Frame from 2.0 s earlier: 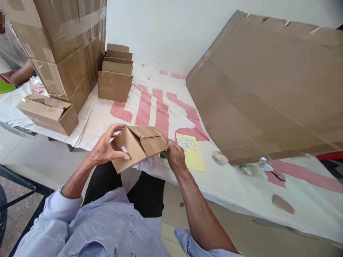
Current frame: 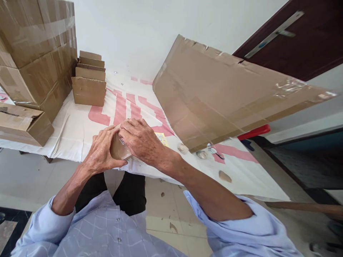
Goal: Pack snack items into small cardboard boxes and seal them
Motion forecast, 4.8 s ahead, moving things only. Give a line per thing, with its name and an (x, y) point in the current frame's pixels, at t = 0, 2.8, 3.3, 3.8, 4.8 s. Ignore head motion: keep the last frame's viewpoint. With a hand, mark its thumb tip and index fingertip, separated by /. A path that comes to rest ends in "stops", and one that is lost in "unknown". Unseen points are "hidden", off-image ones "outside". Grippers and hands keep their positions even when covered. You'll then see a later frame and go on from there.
small cardboard box: (119, 146) hidden (107, 142) (109, 144) (107, 146)
green utility knife: (133, 142) (133, 142) (133, 142) (132, 140) (117, 133)
small white sticker: (122, 141) (163, 140) (160, 140) hidden hidden
right hand: (123, 134)/(119, 138) (164, 140)/(161, 141) (163, 140)/(159, 140) (134, 145)/(134, 144) (116, 135)/(122, 136)

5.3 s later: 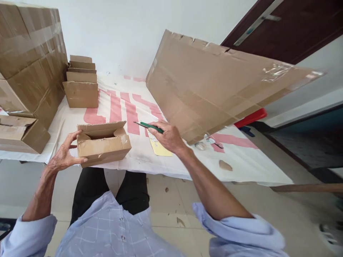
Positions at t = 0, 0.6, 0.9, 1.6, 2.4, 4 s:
green utility knife: (151, 127) (132, 138) (133, 139) (144, 149) stops
white and teal soft packet: hidden hidden hidden (108, 145) (102, 147) (100, 75)
right hand: (149, 129)/(146, 129) (125, 136)/(120, 133) (124, 136)/(120, 136) (127, 157)/(129, 163) (113, 148)/(109, 146) (124, 84)/(115, 81)

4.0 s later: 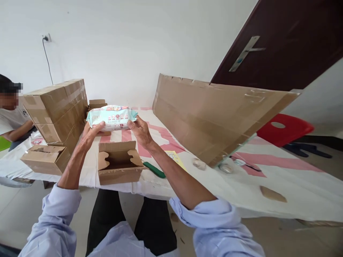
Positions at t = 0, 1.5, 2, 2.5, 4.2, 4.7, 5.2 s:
small cardboard box: (119, 164) (119, 164) (119, 164) (122, 163) (127, 156) (124, 147) (100, 134)
white and teal soft packet: (112, 117) (119, 115) (108, 124) hidden (99, 133) (102, 129) hidden
right hand: (127, 121)/(123, 117) (131, 111)/(124, 116) (128, 141)/(130, 127) (131, 159)/(137, 163) (135, 154)/(147, 160) (133, 146)/(143, 151) (112, 132)/(112, 132)

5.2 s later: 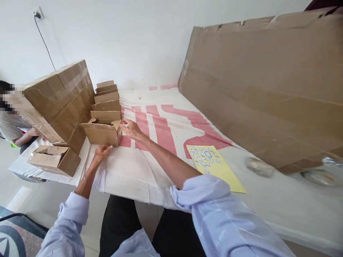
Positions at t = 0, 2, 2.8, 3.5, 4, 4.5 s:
small cardboard box: (103, 132) (101, 123) stops
small cardboard box: (55, 159) (59, 162) (116, 171) (123, 173) (125, 175) (126, 176)
green utility knife: hidden (173, 173) (184, 180) (173, 169) (177, 163) (154, 166)
left hand: (113, 146)/(109, 151) (45, 155)/(40, 157) (96, 168)/(91, 167) (102, 176)/(104, 165) (106, 187)/(106, 167) (104, 184)/(103, 176)
right hand: (120, 126)/(120, 126) (174, 177)/(171, 170) (153, 178)/(150, 167) (176, 174)/(173, 167) (181, 167)/(175, 161) (154, 164)/(152, 162)

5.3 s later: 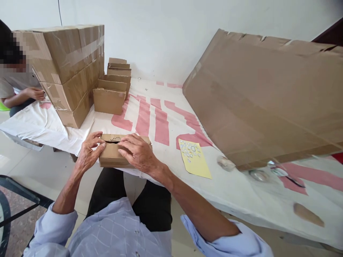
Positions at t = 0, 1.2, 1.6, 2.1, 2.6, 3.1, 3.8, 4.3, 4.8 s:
small cardboard box: (123, 151) (125, 151) (125, 152) (121, 152) (125, 148) (125, 148) (125, 148) (129, 148) (134, 149)
green utility knife: hidden hidden hidden hidden (152, 165) (166, 139) (139, 137) (156, 139) (168, 140)
left hand: (106, 144)/(106, 146) (104, 144)/(107, 146) (109, 156)/(103, 151) (109, 156)/(106, 149) (106, 141)/(107, 144) (105, 140)/(107, 143) (105, 141)/(109, 140) (109, 140)/(112, 139) (115, 140)/(117, 138)
right hand: (120, 148)/(117, 149) (111, 150)/(112, 148) (114, 151)/(113, 149) (129, 143)/(126, 141) (149, 156)/(150, 155) (167, 140)/(161, 145) (139, 138)/(144, 144) (149, 143)/(162, 143) (161, 140)/(173, 145)

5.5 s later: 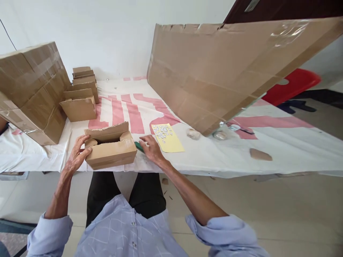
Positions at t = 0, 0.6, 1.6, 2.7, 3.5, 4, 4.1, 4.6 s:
small cardboard box: (110, 147) (110, 152) (119, 144) (110, 148) stops
green utility knife: (139, 146) (146, 158) stops
left hand: (91, 147)/(91, 137) (88, 148)/(91, 140) (118, 168)/(100, 138) (121, 165)/(108, 134) stops
right hand: (139, 141)/(136, 140) (128, 163)/(126, 169) (148, 155)/(150, 155) (109, 142)/(106, 144) (109, 139)/(108, 142) (110, 138)/(109, 142) (110, 138)/(109, 142) (107, 138)/(107, 143)

